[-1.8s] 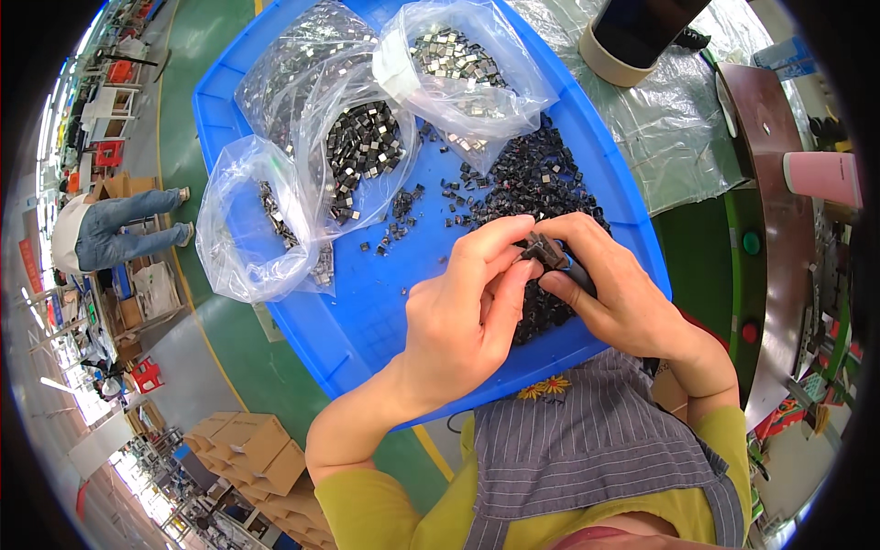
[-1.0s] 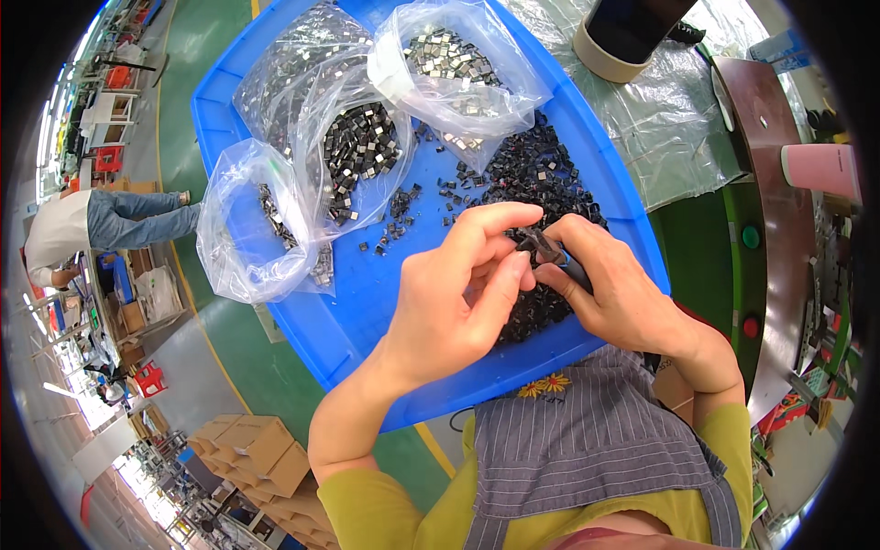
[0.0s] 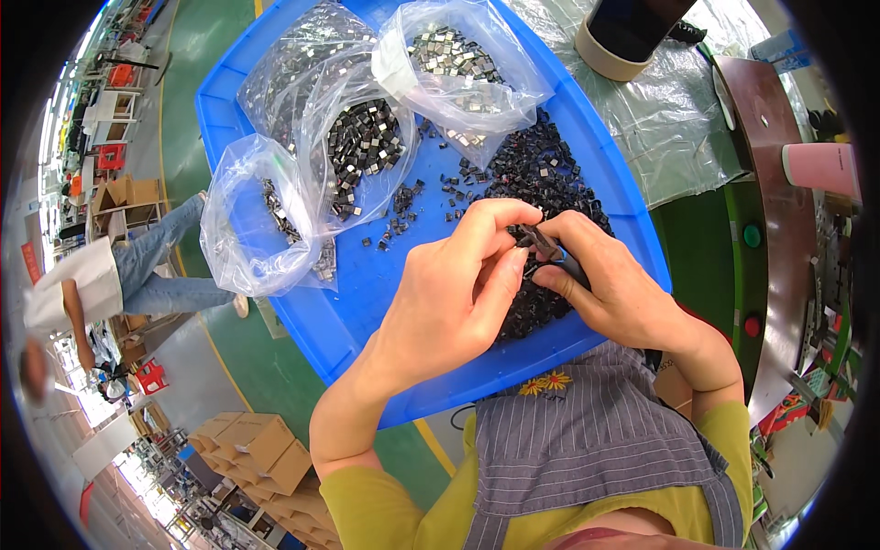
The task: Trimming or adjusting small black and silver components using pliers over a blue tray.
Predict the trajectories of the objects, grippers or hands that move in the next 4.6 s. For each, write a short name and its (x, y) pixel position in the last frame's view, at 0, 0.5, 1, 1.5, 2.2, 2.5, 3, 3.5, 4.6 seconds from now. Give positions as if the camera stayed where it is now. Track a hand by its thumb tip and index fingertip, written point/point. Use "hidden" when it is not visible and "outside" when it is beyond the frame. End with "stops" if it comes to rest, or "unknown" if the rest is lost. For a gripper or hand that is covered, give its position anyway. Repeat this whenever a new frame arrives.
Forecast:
cutting pliers with blue and black handles: (561, 256) (561, 263) (556, 257) (545, 273) (554, 263) stops
small black and silver component: (523, 241) (521, 250) (507, 252) (502, 253) (505, 243) (516, 251) (524, 249) stops
left hand: (509, 255)/(525, 214) (512, 265)/(528, 228) (503, 259)/(507, 207) (490, 257)/(488, 237) (491, 258)/(494, 231) (506, 264)/(501, 236) (517, 264)/(508, 234) (522, 259)/(513, 231) (525, 251)/(536, 221)
right hand: (539, 280)/(540, 243) (539, 280)/(558, 260) (538, 284)/(552, 270) (539, 300)/(542, 279) (541, 287)/(543, 261) (545, 288)/(539, 259) (541, 283)/(534, 242) (544, 278)/(535, 230) (541, 278)/(557, 259)

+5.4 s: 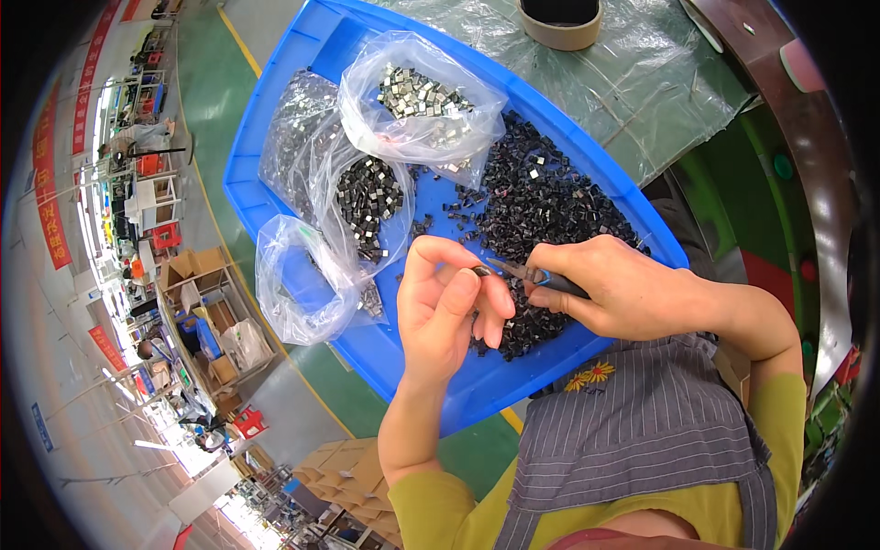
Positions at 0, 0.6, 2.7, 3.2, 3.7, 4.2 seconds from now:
small black and silver component: (480, 271) (493, 271) (504, 284) (493, 276) (497, 270) (503, 274)
left hand: (461, 271)/(463, 258) (480, 274)/(471, 263) (498, 288)/(504, 243) (494, 282)/(486, 225) (495, 270)/(498, 229) (512, 276)/(493, 272)
right hand: (539, 304)/(549, 284) (538, 304)/(546, 285) (540, 314)/(543, 293) (541, 322)/(544, 298) (540, 317)/(550, 295) (539, 312)/(550, 292)

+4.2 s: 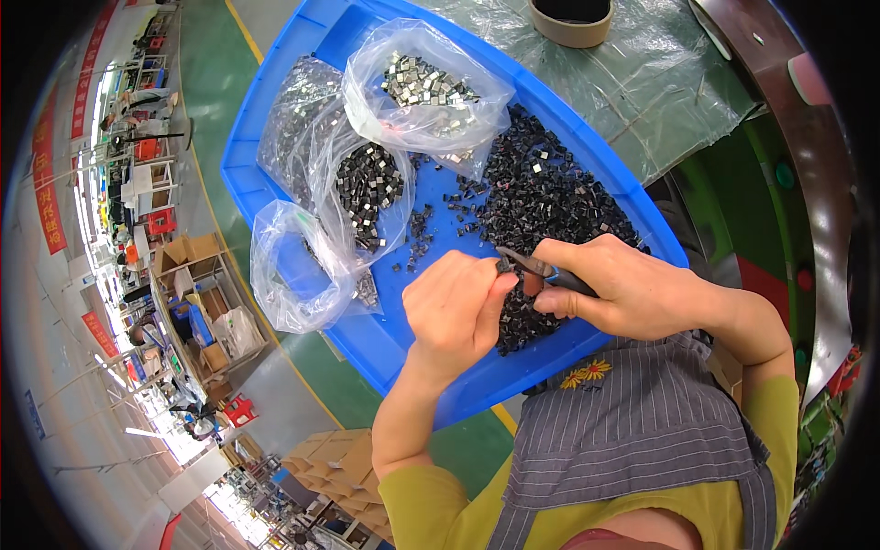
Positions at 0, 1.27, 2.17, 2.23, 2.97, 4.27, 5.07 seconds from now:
cutting pliers with blue and black handles: (551, 274) (561, 265) (569, 233) (570, 232) (567, 233) (565, 259) hidden
left hand: (513, 268)/(495, 263) (523, 285)/(502, 271) (428, 188)/(420, 187) (399, 142)/(394, 139) (388, 192)/(372, 191) (503, 277)/(497, 231) (508, 279)/(502, 228)
right hand: (540, 306)/(550, 286) (550, 287)/(555, 262) (552, 259)/(554, 238) (555, 256)/(556, 234) (558, 255)/(554, 235) (554, 279)/(531, 241) unknown

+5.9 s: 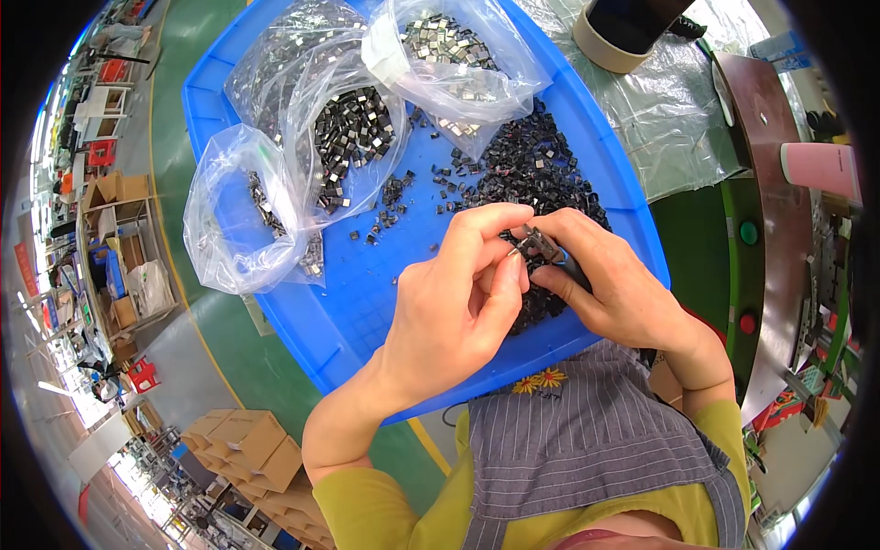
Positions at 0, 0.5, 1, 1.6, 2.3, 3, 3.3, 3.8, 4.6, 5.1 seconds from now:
cutting pliers with blue and black handles: (560, 256) (560, 255) (561, 255) (561, 258) (552, 272) (536, 273) (536, 275) (549, 270) (534, 284) (535, 280)
small black and silver component: (518, 247) (518, 246) (519, 245) (523, 245) (520, 258) (504, 258) (491, 260) (497, 259) stops
left hand: (505, 262)/(517, 208) (506, 258)/(517, 208) (511, 261)/(516, 207) (507, 257)/(520, 205) (514, 269)/(532, 233) (497, 268)/(500, 212) (476, 265)/(469, 243) (482, 260)/(474, 238) (482, 256)/(472, 245) (485, 254)/(480, 245)
right hand: (541, 276)/(530, 230) (541, 275)/(530, 228) (542, 275)/(531, 229) (540, 279)/(541, 244) (533, 291)/(541, 263) (524, 296)/(537, 270) (524, 302)/(524, 274) (538, 306)/(526, 292) (527, 314)/(526, 284) (526, 314)/(530, 284)

